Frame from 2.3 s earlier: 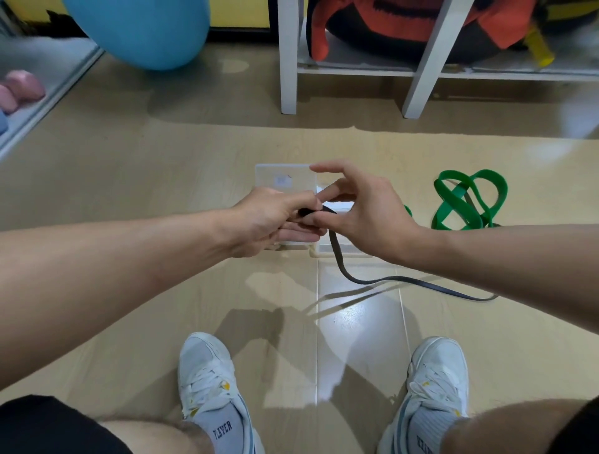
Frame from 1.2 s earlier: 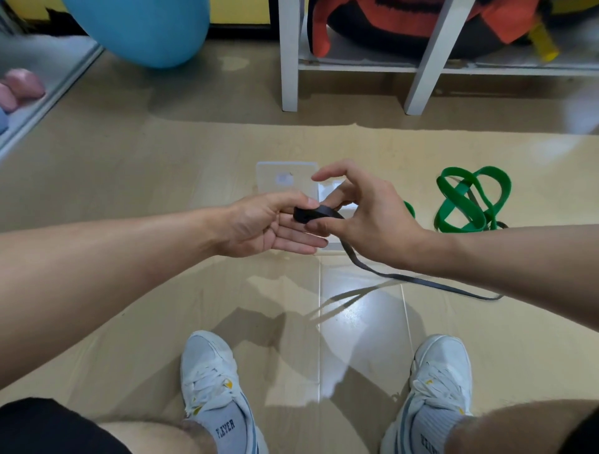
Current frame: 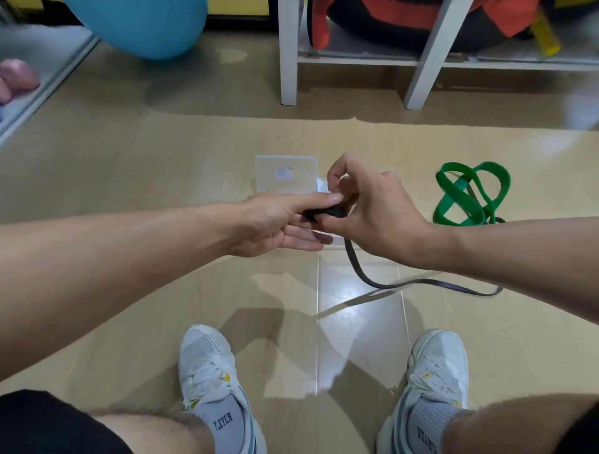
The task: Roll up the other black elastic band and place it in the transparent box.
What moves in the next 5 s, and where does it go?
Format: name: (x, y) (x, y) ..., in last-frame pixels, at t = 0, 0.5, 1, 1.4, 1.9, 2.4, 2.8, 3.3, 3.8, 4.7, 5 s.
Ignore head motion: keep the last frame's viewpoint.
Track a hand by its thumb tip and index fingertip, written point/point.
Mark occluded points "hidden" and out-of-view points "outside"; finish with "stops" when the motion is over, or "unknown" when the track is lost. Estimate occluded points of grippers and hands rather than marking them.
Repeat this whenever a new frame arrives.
black elastic band: (322, 213) (314, 195) (314, 219) (312, 201) (320, 226) (312, 231) (317, 212) (306, 248) (317, 197) (312, 240) (310, 229)
left hand: (336, 203)/(338, 218) (324, 189)/(339, 202) (330, 213)/(331, 225) (318, 196)/(331, 211) (313, 243)/(309, 229) (308, 239)/(307, 230) (316, 216)/(313, 208) (305, 261)/(307, 249) (314, 204)/(306, 193) (309, 242)/(304, 238) (306, 231)/(297, 226)
right hand: (319, 216)/(335, 190) (309, 206)/(340, 180) (313, 225)/(328, 195) (315, 206)/(314, 197) (315, 233)/(318, 226) (319, 228)/(325, 217) (326, 215)/(336, 209) (338, 211)/(336, 203) (327, 213)/(341, 213) (315, 239)/(321, 224) (315, 236)/(323, 215)

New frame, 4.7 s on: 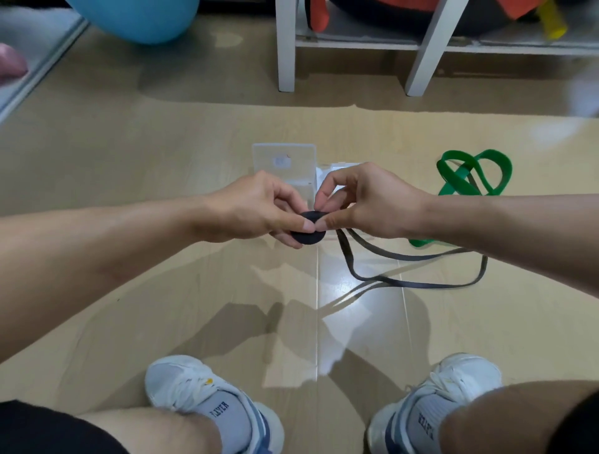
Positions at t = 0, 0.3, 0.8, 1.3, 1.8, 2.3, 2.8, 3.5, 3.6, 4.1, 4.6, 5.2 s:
black elastic band: (312, 227) (309, 216) (326, 225) (327, 239) (328, 216) (330, 225) (334, 239) (330, 224) (329, 217) (327, 209) (331, 247) (327, 229)
left hand: (309, 230)/(303, 226) (306, 219)/(296, 213) (315, 231)/(310, 219) (334, 240)/(327, 235) (323, 219)/(316, 214) (323, 231)/(312, 221) (332, 248)/(326, 237) (326, 232)/(316, 226) (324, 227)/(313, 220) (322, 220)/(306, 213) (334, 252)/(325, 240) (316, 237)/(308, 224)
right hand: (315, 227)/(321, 211) (315, 223)/(324, 202) (324, 228)/(340, 204) (333, 250)/(344, 234) (336, 227)/(348, 210) (336, 229)/(340, 212) (336, 243)/(349, 223) (331, 225)/(348, 208) (335, 222)/(350, 206) (336, 216)/(351, 201) (335, 246)/(335, 238) (336, 235)/(347, 218)

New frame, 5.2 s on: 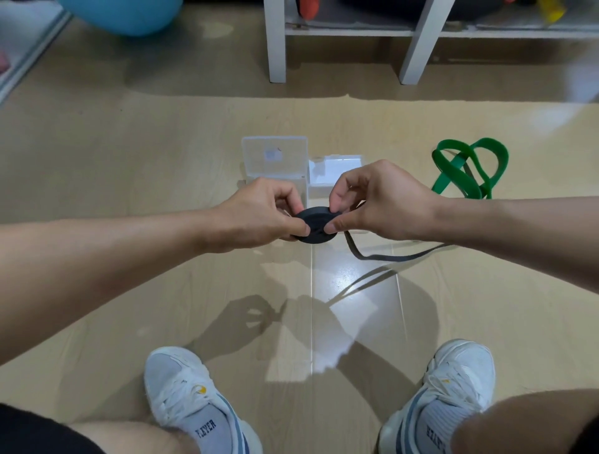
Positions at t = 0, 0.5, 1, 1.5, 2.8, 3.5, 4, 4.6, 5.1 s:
black elastic band: (316, 225) (319, 220) (318, 236) (317, 207) (313, 242) (309, 236) (310, 223) (318, 236) (311, 217)
left hand: (306, 233)/(296, 220) (309, 227)/(302, 221) (324, 246)/(317, 231) (304, 219)/(295, 212) (325, 248)/(305, 243) (312, 243)/(305, 234) (310, 232)/(298, 229) (317, 245)/(310, 237) (299, 233)/(295, 225)
right hand: (325, 231)/(336, 213) (326, 219)/(335, 201) (325, 237)/(328, 227) (328, 213)/(341, 194) (322, 240)/(320, 231) (319, 240)/(316, 221) (323, 230)/(338, 212) (320, 234)/(314, 219) (331, 220)/(345, 207)

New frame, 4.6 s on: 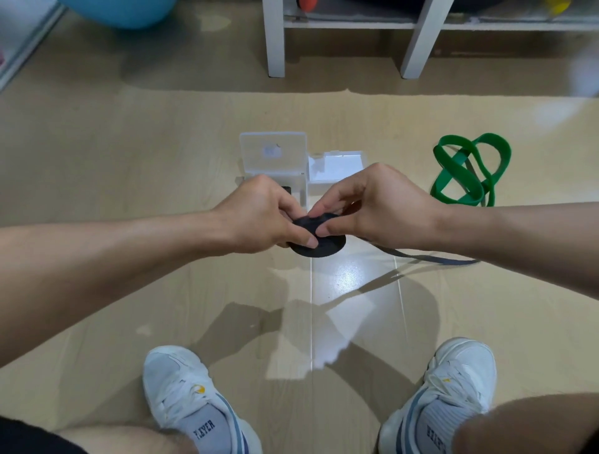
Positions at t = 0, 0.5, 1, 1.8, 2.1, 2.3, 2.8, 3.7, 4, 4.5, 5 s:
black elastic band: (317, 236) (310, 216) (312, 250) (313, 242) (311, 227) (309, 224) (316, 252) (311, 243) (310, 225) (313, 246) (308, 233)
left hand: (316, 245)/(309, 236) (298, 232)/(293, 224) (320, 252)/(311, 239) (320, 246)/(313, 234) (310, 232)/(299, 223) (304, 228)/(290, 220) (322, 255)/(311, 241) (320, 242)/(310, 233) (305, 225)/(295, 217) (317, 238)/(311, 234) (304, 225)/(299, 217)
right hand: (319, 233)/(313, 218) (331, 219)/(345, 205) (314, 241)/(313, 232) (315, 236)/(312, 223) (321, 221)/(330, 207) (321, 222)/(334, 203) (314, 243)/(314, 233) (314, 229)/(326, 218) (321, 221)/(338, 204) (324, 237)/(335, 224) (327, 225)/(339, 214)

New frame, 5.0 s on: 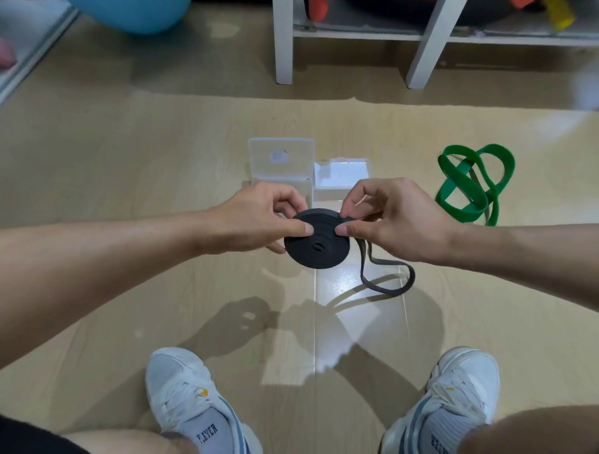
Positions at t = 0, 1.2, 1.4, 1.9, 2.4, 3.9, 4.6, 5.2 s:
black elastic band: (317, 239) (322, 239) (331, 252) (320, 236) (320, 248) (331, 254) (313, 252) (318, 248)
left hand: (314, 230)/(309, 223) (317, 248)/(314, 238) (335, 260)/(321, 243) (309, 232)/(307, 227) (327, 245)/(321, 241) (327, 248)/(319, 237) (298, 249)/(293, 243) (317, 247)/(309, 243)
right hand: (336, 231)/(349, 220) (330, 237)/(347, 225) (332, 243)/(336, 223) (337, 231)/(354, 216) (329, 238)/(345, 223) (327, 232)/(317, 219) (329, 236)/(320, 218) (329, 235)/(322, 216)

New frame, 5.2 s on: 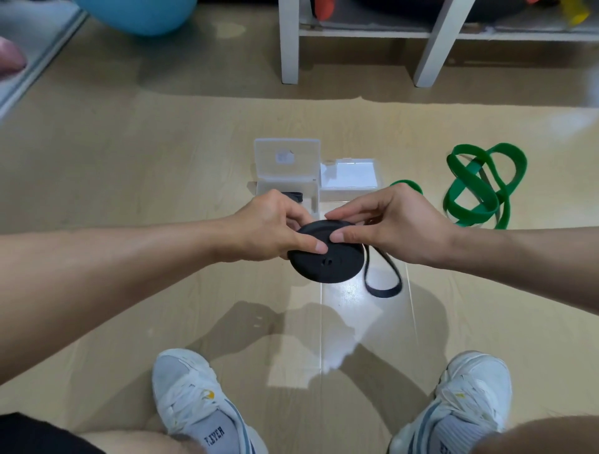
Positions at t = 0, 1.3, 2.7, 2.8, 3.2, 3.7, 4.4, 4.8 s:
black elastic band: (326, 252) (326, 257) (328, 270) (326, 268) (316, 272) (316, 256) (315, 226) (296, 207)
left hand: (324, 250)/(316, 246) (338, 264)/(317, 254) (336, 271)/(322, 271) (333, 268)/(323, 268) (325, 268)/(319, 264) (324, 237)/(327, 237) (314, 198)/(320, 204) (291, 180)/(299, 192)
right hand: (336, 238)/(329, 219) (328, 250)/(335, 241) (335, 247)/(322, 232) (339, 244)/(327, 228) (349, 245)/(341, 232) (349, 231)/(340, 217) (340, 194)/(339, 188) (308, 177)/(308, 169)

